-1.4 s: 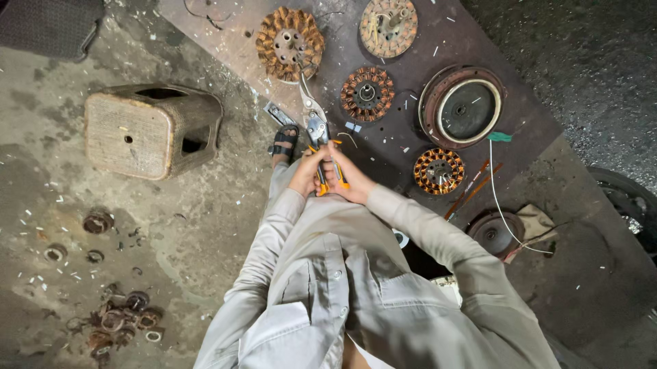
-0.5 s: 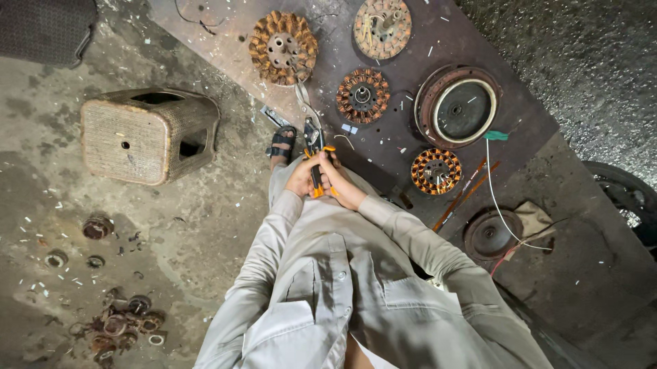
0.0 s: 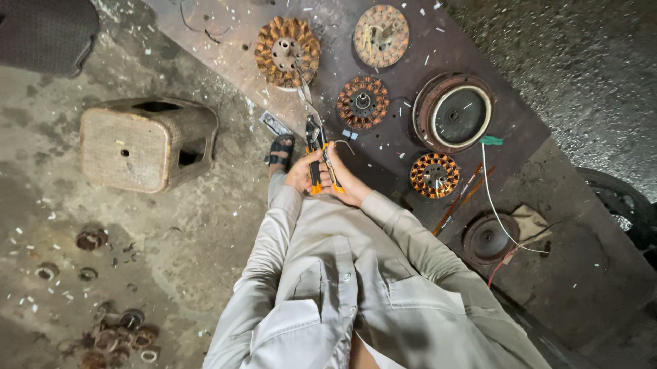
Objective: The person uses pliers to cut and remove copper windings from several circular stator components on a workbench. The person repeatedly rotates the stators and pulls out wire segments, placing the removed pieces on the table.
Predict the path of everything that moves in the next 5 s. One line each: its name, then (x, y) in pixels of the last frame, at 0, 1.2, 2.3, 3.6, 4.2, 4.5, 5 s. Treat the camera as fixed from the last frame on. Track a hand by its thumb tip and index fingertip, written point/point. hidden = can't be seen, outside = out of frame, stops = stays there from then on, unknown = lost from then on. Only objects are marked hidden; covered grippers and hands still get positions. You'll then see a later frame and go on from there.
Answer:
orange and black handled cutting pliers: (314, 135) (318, 130) (308, 138) (303, 128) (310, 140) (336, 148) (346, 140)
large stator with brown copper windings: (287, 51) (286, 51) (292, 48) (298, 39) (300, 43) (305, 47) (307, 49)
left hand: (320, 148)/(321, 158) (296, 32)/(297, 25) (290, 41)/(302, 15) (299, 38)/(318, 16) (303, 41)/(321, 29) (319, 66)/(311, 9) (304, 53)/(298, 41)
right hand: (334, 146)/(311, 171) (325, 146)/(321, 145) (305, 162)/(304, 164) (296, 158)/(294, 158) (307, 174)/(306, 177) (333, 179)/(331, 178) (343, 176)/(338, 172)

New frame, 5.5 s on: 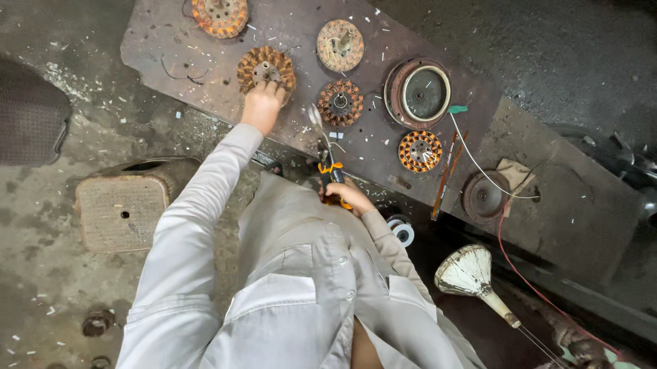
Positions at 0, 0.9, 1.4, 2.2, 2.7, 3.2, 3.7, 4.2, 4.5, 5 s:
orange and black handled cutting pliers: (325, 156) (308, 147) (309, 141) (299, 178) (283, 185) (280, 178) (279, 180) (276, 178) (267, 181) (273, 182)
large stator with brown copper windings: (266, 74) (267, 74) (267, 73) (257, 103) (257, 98) (257, 106) (260, 105) (259, 107) (254, 112) (259, 114)
left hand: (278, 98)/(276, 94) (275, 107)/(273, 92) (273, 98)/(272, 92) (259, 67)/(247, 70) (264, 67)/(250, 71) (268, 79)/(258, 81) (266, 71)/(259, 74) (265, 77)/(260, 80) (267, 81)/(256, 85) (270, 83)/(264, 85)
right hand: (328, 190)/(321, 184) (319, 175)/(310, 174) (321, 165)/(316, 161) (305, 201)/(302, 195) (281, 201)/(291, 182) (288, 207)/(293, 191) (281, 202)/(287, 182) (284, 202)/(295, 179) (270, 197)/(284, 179) (274, 210)/(286, 198)

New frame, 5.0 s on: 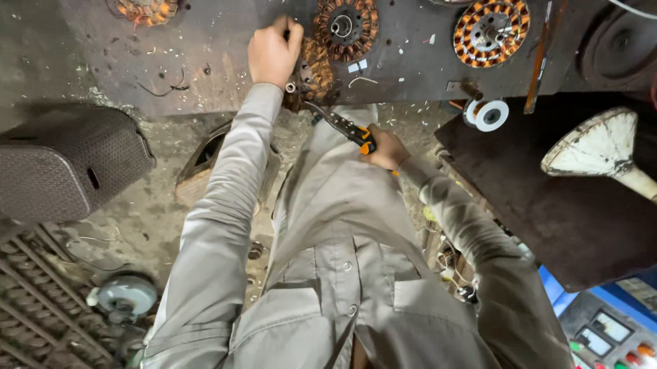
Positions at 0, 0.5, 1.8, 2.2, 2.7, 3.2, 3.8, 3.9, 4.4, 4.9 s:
orange and black handled cutting pliers: (347, 127) (346, 129) (385, 99) (362, 89) (385, 123) (378, 128) (367, 121) (364, 122) (356, 129) (359, 127)
large stator with brown copper windings: (303, 74) (306, 76) (319, 59) (291, 52) (309, 70) stops
left hand: (297, 21)/(291, 25) (296, 19)/(290, 28) outside/(300, 8) outside/(273, 0) (313, 114)/(314, 113) (387, 131)/(393, 123) (380, 115)/(375, 118) (381, 119)/(380, 119) (372, 133)/(381, 132) (374, 133)/(383, 133)
right hand: (359, 157)/(367, 138) (362, 139)/(372, 119) (374, 106)/(382, 71) (380, 119)/(385, 84) (405, 150)/(392, 150) (395, 148)/(388, 152) (384, 159)/(380, 156) (382, 165)/(379, 161) (368, 175)/(366, 162) (368, 177)/(366, 169)

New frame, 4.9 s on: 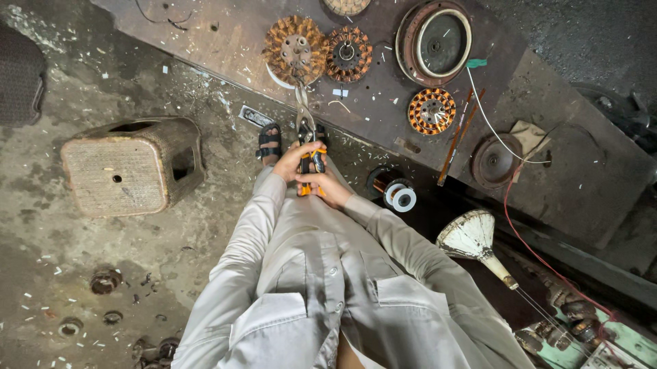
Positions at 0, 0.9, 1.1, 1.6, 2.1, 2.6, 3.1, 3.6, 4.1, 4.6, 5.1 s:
large stator with brown copper windings: (296, 50) (296, 50) (296, 50) (296, 50) (296, 50) (296, 50) (296, 50) (296, 45) (304, 42) (302, 39) (303, 36)
left hand: (317, 143)/(323, 149) (310, 141)/(318, 146) (312, 139)/(319, 144) (320, 139)/(324, 145) (317, 139)/(320, 143) (317, 136)/(319, 141) (311, 130)/(293, 122) (282, 57)/(282, 56) (289, 61)/(286, 61) (288, 63)/(285, 62) (301, 78)/(282, 53)
right hand: (299, 178)/(299, 172) (305, 177)/(299, 176) (306, 177)/(302, 176) (311, 176)/(310, 179) (304, 175)/(303, 175) (299, 173)/(299, 177) (298, 173)/(293, 171) (299, 162)/(294, 158) (296, 149)/(297, 143) (300, 145)/(303, 147) (296, 148)/(300, 131)

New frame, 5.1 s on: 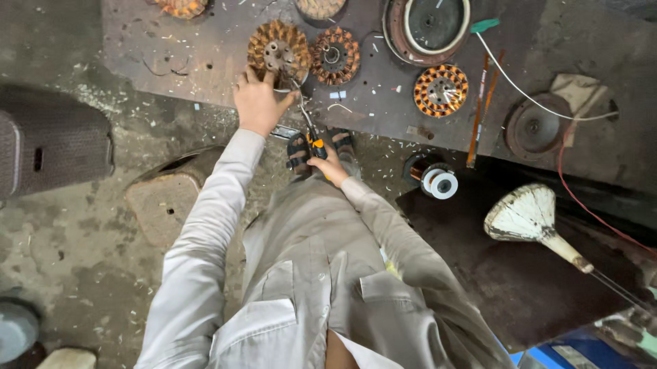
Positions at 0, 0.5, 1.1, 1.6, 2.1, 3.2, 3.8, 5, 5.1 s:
orange and black handled cutting pliers: (314, 136) (321, 131) (317, 138) (320, 134) (316, 137) (319, 137) (338, 135) (338, 143) (336, 142)
large stator with brown copper windings: (279, 53) (278, 58) (276, 66) (282, 59) (281, 60) (281, 61) (277, 62) (284, 64) (284, 63)
left hand: (292, 92)/(269, 74) (278, 81)/(276, 77) (284, 85)/(270, 86) (279, 82)/(273, 87) (278, 82)/(271, 86) (279, 84)/(271, 86) (288, 93)/(275, 72) (293, 106)/(272, 81) (294, 106)/(274, 80)
right hand: (307, 158)/(308, 141) (316, 152)/(320, 141) (322, 166)/(321, 144) (323, 159)/(324, 147) (325, 172)/(319, 170) (324, 165)/(324, 160) (350, 170)/(344, 159) (353, 175)/(340, 171) (352, 176)/(339, 171)

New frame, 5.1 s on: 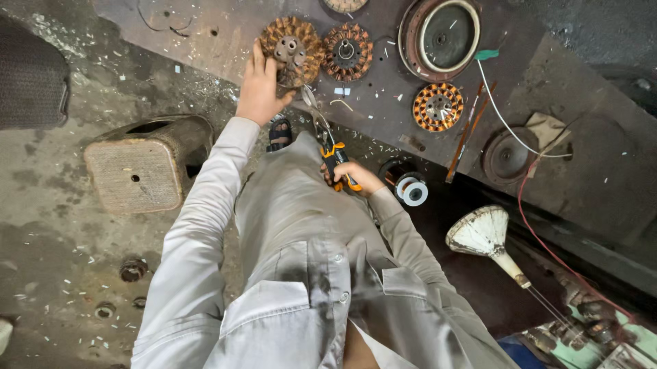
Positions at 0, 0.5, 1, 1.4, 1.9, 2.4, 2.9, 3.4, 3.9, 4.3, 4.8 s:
orange and black handled cutting pliers: (327, 142) (322, 137) (325, 132) (328, 134) (335, 127) (332, 121) (325, 121) (324, 118) (319, 120) stops
left hand: (292, 97)/(277, 65) (296, 94)/(281, 66) (297, 90)/(284, 66) (300, 91)/(284, 62) (302, 91)/(288, 63) (290, 51)/(277, 42) (278, 39)/(266, 17) (271, 78)/(257, 74) (336, 128)/(341, 125) (331, 124)/(338, 126) (330, 126)/(337, 125)
right hand: (338, 179)/(324, 171) (330, 171)/(315, 166) (343, 165)/(322, 158) (332, 162)/(321, 150) (346, 156)/(335, 148) (342, 158)/(339, 150) (340, 153)/(329, 151) (338, 151)/(327, 152) (330, 148)/(318, 155) (330, 160)/(315, 156) (327, 163)/(320, 168)

